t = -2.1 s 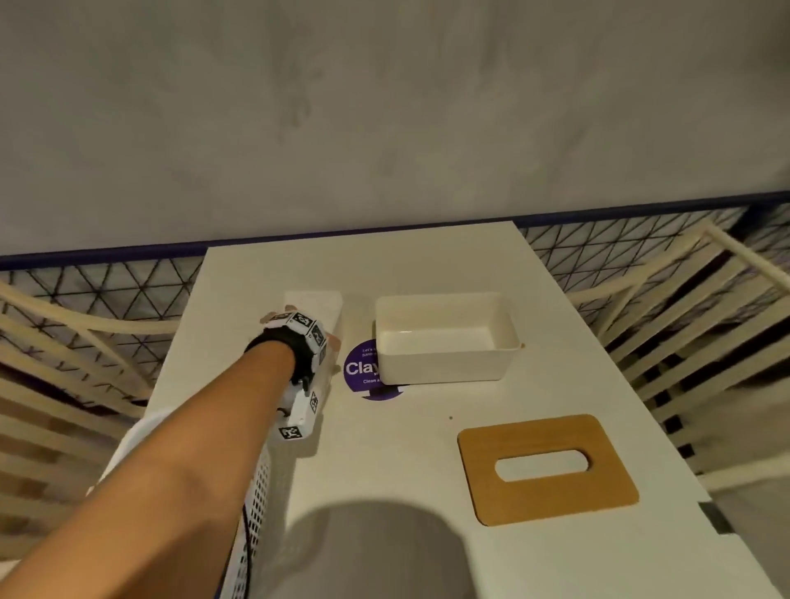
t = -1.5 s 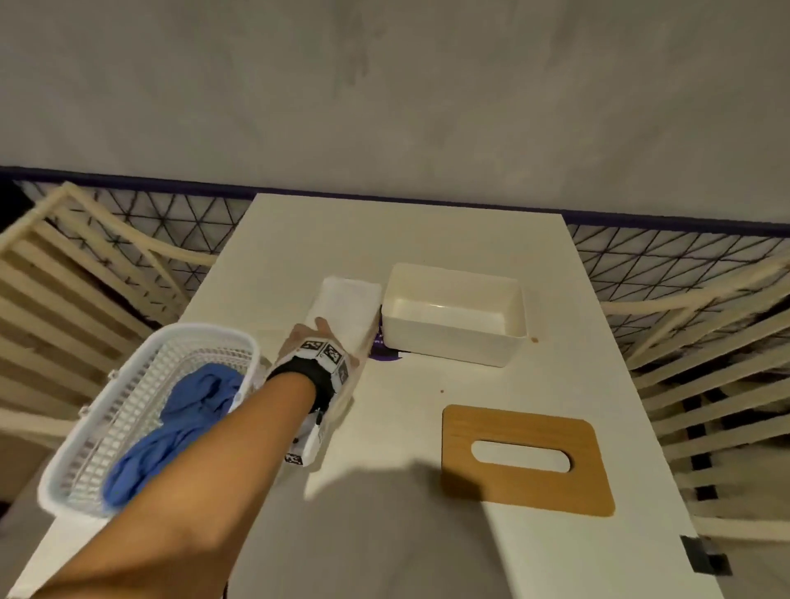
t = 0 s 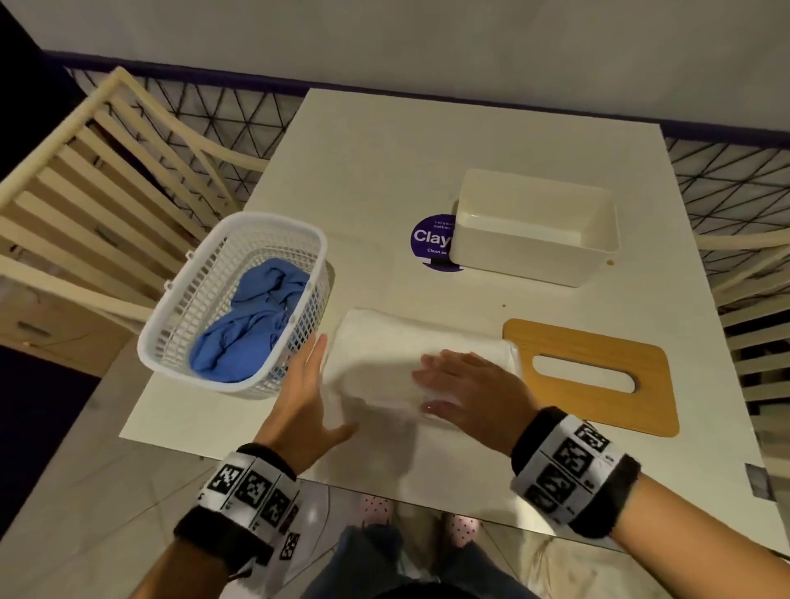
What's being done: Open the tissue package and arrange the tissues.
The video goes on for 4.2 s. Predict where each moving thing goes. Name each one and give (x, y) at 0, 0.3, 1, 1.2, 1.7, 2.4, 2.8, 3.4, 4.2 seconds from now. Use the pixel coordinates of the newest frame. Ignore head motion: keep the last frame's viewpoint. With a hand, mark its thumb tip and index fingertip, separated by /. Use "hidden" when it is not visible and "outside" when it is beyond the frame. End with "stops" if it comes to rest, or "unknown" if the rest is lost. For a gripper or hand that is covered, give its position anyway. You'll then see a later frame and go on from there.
stack of white tissues: (417, 366) (407, 371) (422, 362) (413, 362) (417, 362) (412, 351) (414, 354) (421, 354) (424, 343)
clear plastic tissue wrapper: (417, 366) (400, 351) (428, 325) (444, 347) (481, 359) (472, 352) stops
left hand: (359, 431)/(323, 338) (369, 397)/(317, 341) (382, 383)/(384, 398) (379, 352)/(382, 366) (383, 367)/(380, 367) (396, 338)/(382, 354) (400, 329)/(381, 347) (420, 315)/(401, 342) (402, 282)/(412, 287)
right hand: (420, 422)/(424, 403) (425, 331)/(418, 336) (465, 285)/(461, 309) (471, 328)/(470, 347) (544, 328)/(536, 319) (436, 316)/(447, 346) (421, 317)/(440, 340) (417, 314)/(439, 328) (418, 310)/(418, 295)

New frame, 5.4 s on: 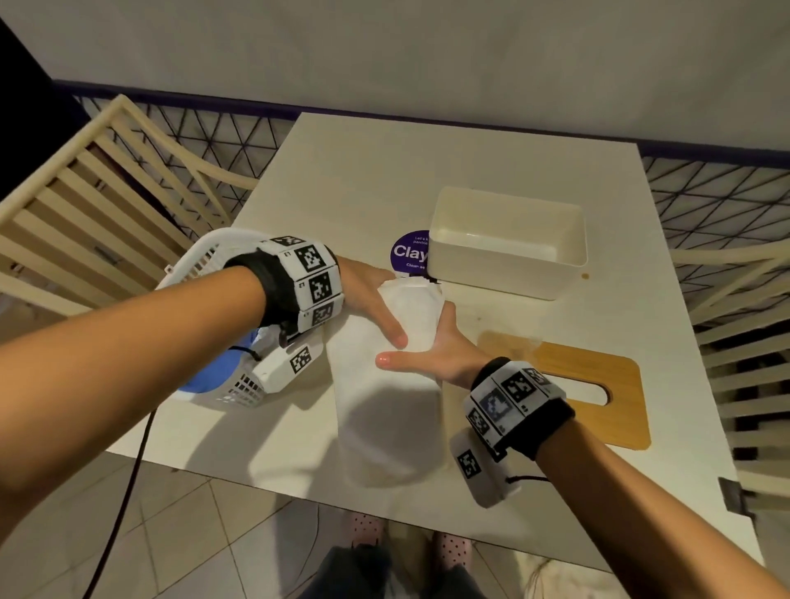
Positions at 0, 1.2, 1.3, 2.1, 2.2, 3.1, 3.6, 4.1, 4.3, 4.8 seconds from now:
stack of white tissues: (390, 371) (465, 141) (483, 145) (516, 218) (515, 224) (508, 230) (509, 243) stops
left hand: (403, 344)/(412, 316) (412, 89)/(397, 113) (435, 103)/(414, 133) (497, 179)/(451, 212) (500, 181)/(455, 213) (499, 194)/(464, 215) (471, 224)/(449, 219) (477, 226)/(453, 222) (485, 192)/(465, 202) (482, 213)/(478, 228)
right hand: (375, 358)/(427, 296) (608, 56)/(528, 91) (584, 63)/(550, 86) (563, 200)/(566, 209) (561, 207)/(558, 219) (560, 211)/(561, 227) (563, 224)/(567, 222) (555, 213)/(588, 208) (570, 213)/(569, 198) (548, 235)/(547, 230)

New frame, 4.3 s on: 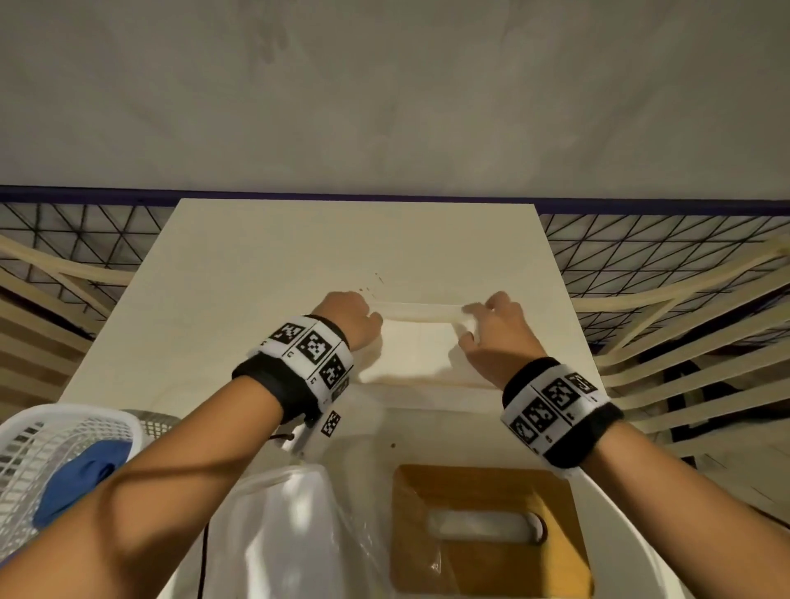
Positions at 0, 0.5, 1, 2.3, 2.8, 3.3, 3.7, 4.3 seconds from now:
stack of white tissues: (289, 537) (289, 537) (289, 537) outside outside outside outside (194, 559)
clear plastic tissue wrapper: (348, 537) (348, 537) (327, 577) (353, 543) (365, 541) stops
left hand: (373, 310)/(356, 314) (369, 343)/(370, 354) (256, 541)/(264, 557) (278, 548)/(272, 563) (271, 577)/(278, 540) (255, 533)/(266, 501) outside/(289, 561) (202, 454)/(202, 436)
right hand: (466, 329)/(466, 305) (448, 350)/(449, 338) (281, 544)/(272, 548) (260, 567)/(317, 536) (255, 525)/(305, 507) (270, 592)/(299, 508) (278, 588)/(314, 506) (310, 593)/(300, 560)

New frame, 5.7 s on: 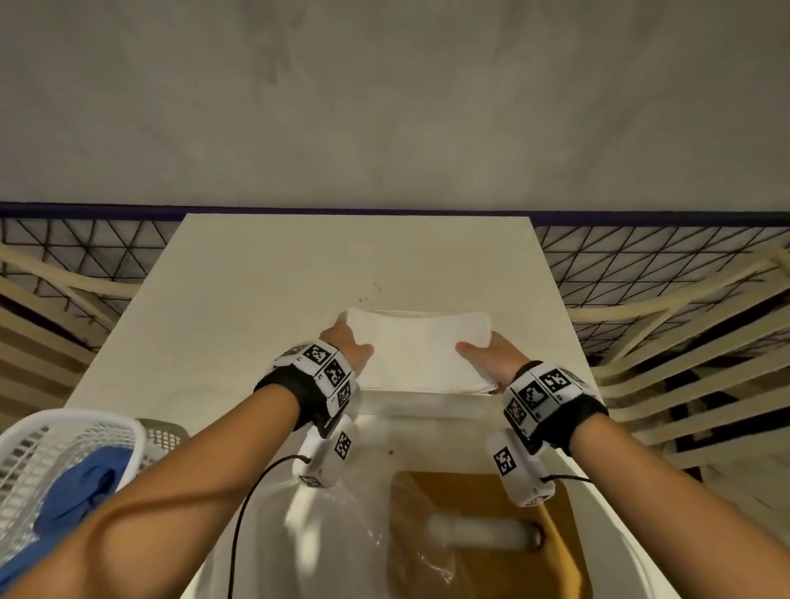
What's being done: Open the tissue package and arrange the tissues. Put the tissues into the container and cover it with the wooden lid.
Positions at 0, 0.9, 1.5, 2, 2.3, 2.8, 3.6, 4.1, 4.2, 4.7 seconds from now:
wooden lid with slot: (485, 534) (485, 534) (494, 546) (614, 417) (474, 330) (414, 339) (414, 348) stops
left hand: (371, 344)/(342, 321) (416, 387)/(416, 369) (455, 476)/(454, 460) (485, 408)/(470, 363) (377, 326)/(365, 300) (341, 341)/(333, 328) (344, 345)/(336, 334) (337, 341)/(333, 343) (338, 343)/(333, 344) (391, 356)/(363, 303)
right hand: (456, 344)/(461, 337) (491, 359)/(488, 328) (543, 525)/(591, 517) (707, 418)/(772, 387) (553, 326)/(593, 305) (481, 336)/(486, 327) (478, 343)/(494, 331) (478, 343)/(497, 330) (478, 344)/(494, 332) (472, 324)/(468, 301)

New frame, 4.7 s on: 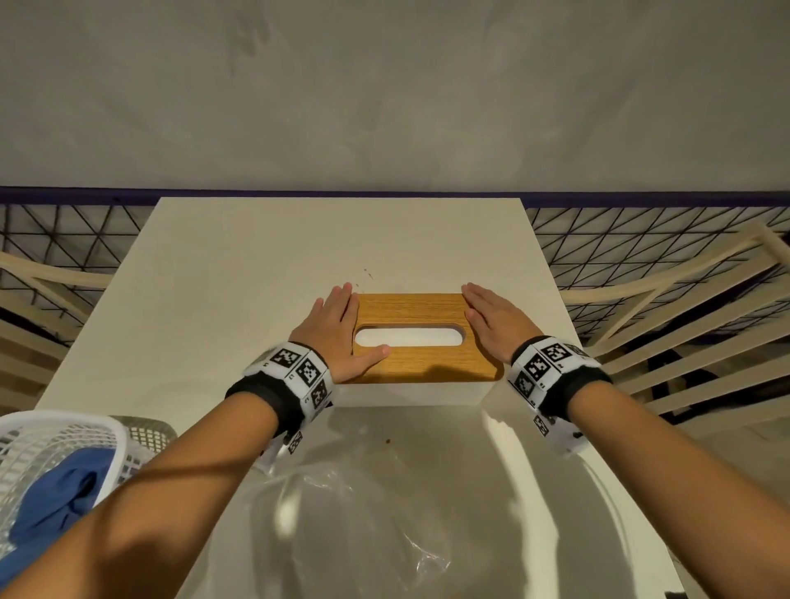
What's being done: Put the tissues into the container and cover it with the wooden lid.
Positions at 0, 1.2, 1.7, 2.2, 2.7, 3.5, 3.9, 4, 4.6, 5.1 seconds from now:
stack of white tissues: (410, 337) (433, 338) stops
white rectangular container: (410, 390) (435, 396) (450, 393) (457, 395) (448, 396) (449, 395) (447, 395) stops
left hand: (387, 344)/(355, 290) (424, 334)/(404, 347) (406, 342)/(391, 359) (414, 341)/(399, 354) (406, 337)/(389, 354) (400, 346)/(398, 359) (411, 342)/(399, 359) (412, 339)/(397, 358) (405, 338)/(404, 353) (401, 330)/(394, 341)
right hand: (469, 309)/(464, 285) (467, 338)/(458, 340) (470, 343)/(461, 335) (470, 341)/(462, 332) (471, 340)/(462, 331) (465, 338)/(459, 331) (466, 341)/(460, 332) (465, 342)/(458, 334) (464, 335)/(460, 332) (466, 343)/(496, 311)

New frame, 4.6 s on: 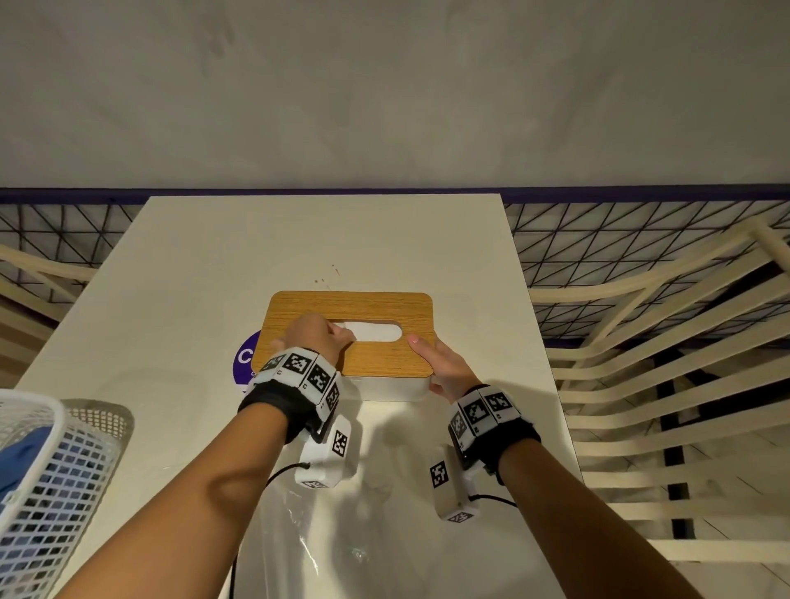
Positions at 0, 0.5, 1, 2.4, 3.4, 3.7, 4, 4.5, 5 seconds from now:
stack of white tissues: (372, 332) (369, 331) (350, 332) (346, 331) (356, 329) (351, 326) (348, 329) (342, 325) (351, 320)
white rectangular container: (368, 388) (364, 388) (344, 385) stops
left hand: (350, 331)/(343, 346) (342, 323)/(329, 334) (337, 323)/(338, 331) (342, 316)/(330, 326) (350, 322)/(346, 315) (340, 328)/(342, 324) (340, 319)/(340, 329) (323, 327)/(332, 323) (322, 326)/(300, 320)
right hand: (399, 329)/(409, 327) (403, 337)/(444, 306) (363, 333)/(371, 330) (353, 328)/(362, 329) (352, 306)/(365, 313) (340, 339)/(356, 327) (342, 334)/(354, 331) (352, 308)/(353, 310) (378, 316)/(401, 309)

